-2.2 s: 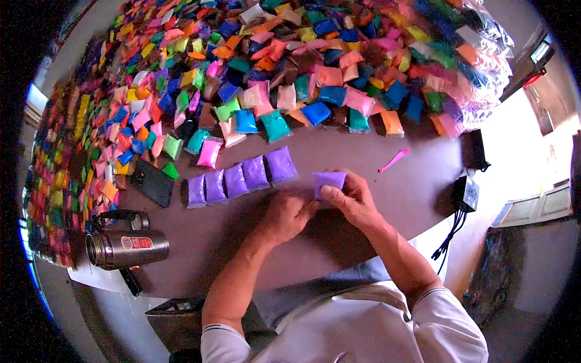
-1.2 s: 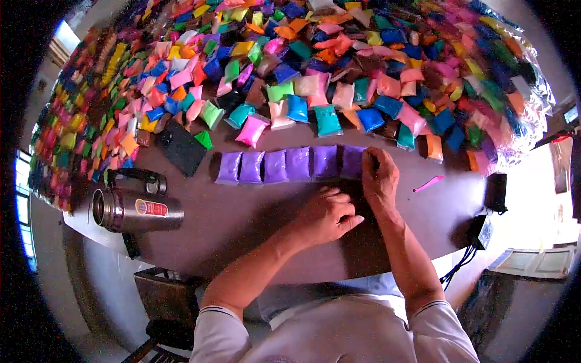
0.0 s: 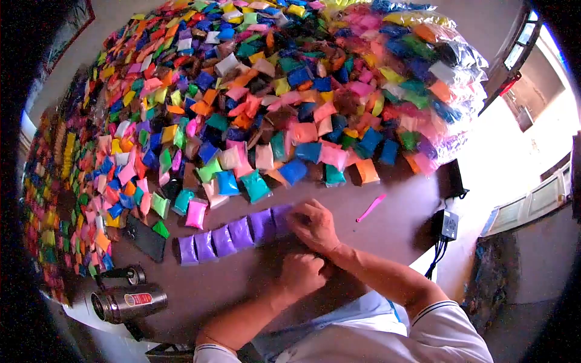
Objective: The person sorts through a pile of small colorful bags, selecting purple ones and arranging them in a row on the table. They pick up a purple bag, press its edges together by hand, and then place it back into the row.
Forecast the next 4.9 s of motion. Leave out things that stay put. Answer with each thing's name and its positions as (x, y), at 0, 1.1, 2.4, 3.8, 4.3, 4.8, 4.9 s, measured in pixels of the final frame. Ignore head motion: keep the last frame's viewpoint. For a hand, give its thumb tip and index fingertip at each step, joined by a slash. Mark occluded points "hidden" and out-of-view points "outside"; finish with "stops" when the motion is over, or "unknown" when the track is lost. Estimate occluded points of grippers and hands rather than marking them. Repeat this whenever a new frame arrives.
left hand: (329, 268)/(318, 270) (326, 264)/(323, 258) (323, 264)/(315, 265) (325, 262)/(318, 265) (325, 261)/(318, 265) (313, 268)/(310, 268) (309, 264)/(308, 265)
right hand: (293, 220)/(294, 212) (261, 190)/(258, 164) (204, 104)/(199, 88) (186, 122)/(183, 111) (175, 85)/(175, 78) (169, 129)/(172, 123) (169, 124)/(172, 117)

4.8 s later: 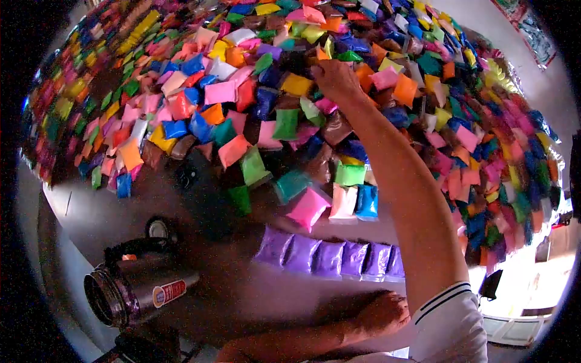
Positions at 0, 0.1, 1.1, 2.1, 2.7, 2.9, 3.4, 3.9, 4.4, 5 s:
small purple bag: hidden hidden (365, 35) (468, 243) (434, 299) (428, 302) (425, 301) (426, 310) (422, 308) (422, 305)
small purple bag: hidden hidden (344, 42) (453, 259) (449, 275) stops
left hand: (404, 321)/(399, 319) (409, 319)/(404, 318) (407, 316)/(399, 315) (411, 315)/(402, 315) (422, 313)/(412, 307) (417, 313)/(411, 306) (416, 312)/(411, 307) (415, 310)/(406, 308) (422, 312)/(414, 309) (413, 316)/(408, 307)
right hand: (313, 79)/(318, 74) (317, 74)/(322, 68) (354, 37)/(365, 29) (460, 250)/(461, 239) (436, 301)/(430, 291) (429, 305)/(420, 300) (423, 306)/(416, 304) (433, 311)/(426, 293) (420, 310)/(418, 307) (428, 304)/(419, 304)

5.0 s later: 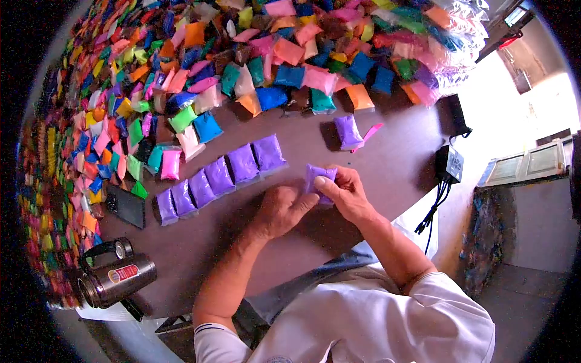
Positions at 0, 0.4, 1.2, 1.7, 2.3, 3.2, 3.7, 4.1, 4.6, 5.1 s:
left hand: (314, 197)/(312, 191) (318, 193)/(312, 191) (318, 198)/(316, 195) (306, 187)/(307, 192) (316, 197)/(310, 194) (314, 192)/(304, 199) (317, 192)/(309, 192) (311, 189)/(304, 199) (316, 187)/(310, 189) (314, 193)/(300, 202)
right hand: (321, 176)/(315, 181) (320, 176)/(316, 178) (326, 187)/(323, 179) (313, 187)/(307, 178) (320, 175)/(316, 177) (326, 170)/(316, 179) (316, 178)/(314, 178) (338, 163)/(320, 168) (321, 177)/(313, 177) (334, 165)/(326, 178)

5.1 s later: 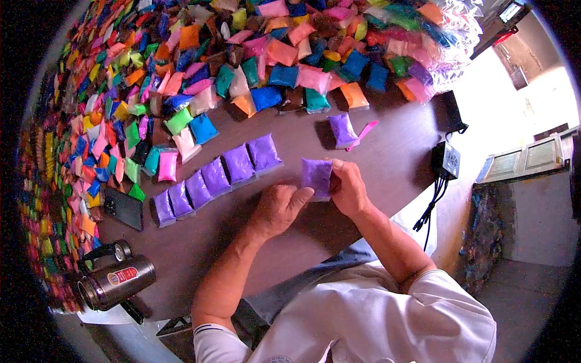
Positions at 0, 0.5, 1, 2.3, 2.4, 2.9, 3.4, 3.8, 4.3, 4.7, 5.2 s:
small purple bag: (316, 179) (316, 177) (318, 177) (318, 177) (318, 177) (312, 171) (312, 173) (316, 177) (314, 174) (314, 174) (293, 139)
left hand: (310, 191)/(296, 201) (311, 191)/(305, 194) (313, 194)/(309, 189) (313, 194)/(307, 191) (314, 195)/(307, 190) (309, 189)/(302, 195) (310, 193)/(305, 188) (318, 194)/(304, 197) (313, 192)/(306, 192) (314, 194)/(304, 192) (317, 195)/(299, 202)
right hand: (329, 163)/(321, 177) (321, 172)/(314, 179) (313, 174)/(310, 179) (314, 174)/(309, 175) (314, 175)/(308, 173) (315, 179)/(308, 174) (312, 178)/(306, 177) (313, 173)/(309, 177) (315, 176)/(307, 176) (319, 168)/(311, 168) (294, 140)/(300, 125)

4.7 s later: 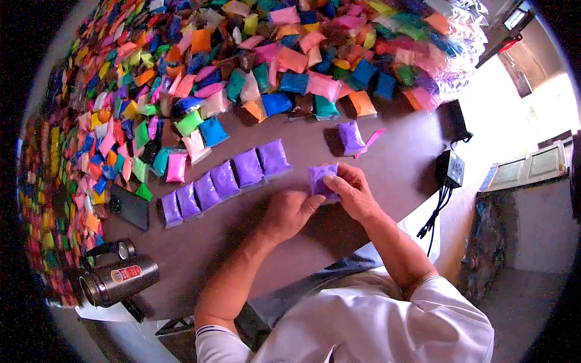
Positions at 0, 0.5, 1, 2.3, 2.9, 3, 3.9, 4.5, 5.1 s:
small purple bag: (322, 180) (303, 145) (297, 147) stops
small purple bag: (351, 137) (351, 137) (351, 137) (330, 189) (329, 186) (327, 183) (330, 191) (338, 192) (332, 183)
right hand: (328, 174)/(320, 173) (304, 146)/(309, 131) (301, 155)/(300, 148) (328, 191)/(324, 183) (327, 191)/(319, 187) (330, 185)/(323, 186) (337, 189)/(328, 186) (338, 196)/(331, 184) (329, 194)/(321, 190)

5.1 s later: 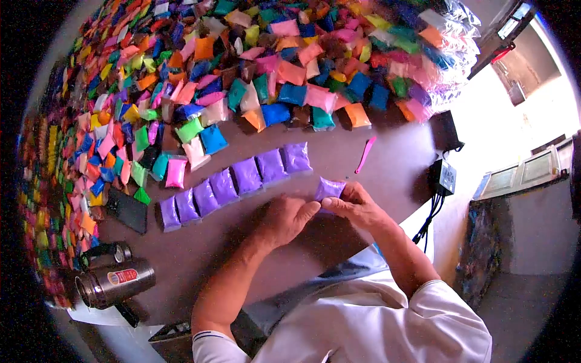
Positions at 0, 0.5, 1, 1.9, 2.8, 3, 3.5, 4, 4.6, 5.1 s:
small purple bag: (187, 207) (187, 207) (187, 207) (185, 204) (175, 221) stops
small purple bag: (205, 198) (205, 198) (205, 198) (205, 193) (191, 213) stops
small purple bag: (224, 187) (224, 187) (224, 187) (226, 186) (207, 202) stops
small purple bag: (247, 176) (247, 176) (247, 176) (247, 176) (247, 176) (247, 177) (230, 191) stops
small purple bag: (271, 166) (271, 166) (271, 166) (271, 166) (271, 166) (268, 164) (252, 182) stops
small purple bag: (296, 158) (296, 158) (296, 158) (296, 158) (296, 158) (296, 158) (296, 160) (271, 173) stops
small purple bag: (329, 191) (326, 152) (321, 154) (321, 154) (321, 154) (321, 154) (307, 160) (292, 165) stops
left hand: (320, 202)/(315, 201) (322, 208)/(304, 213) (319, 210)/(309, 213) (320, 212)/(308, 215) (323, 214)/(309, 212) (323, 212)/(311, 209) (317, 208)/(308, 212) (319, 211)/(312, 209) (315, 210)/(306, 213) (321, 212)/(306, 214)
right hand: (326, 201)/(318, 198) (323, 157)/(329, 148) (317, 158)/(320, 143) (191, 252)/(175, 222) (217, 243)/(210, 205) (255, 205)/(250, 169) (289, 184)/(291, 156) (289, 178)/(288, 157) (262, 126)/(258, 84) (192, 92)/(193, 51)

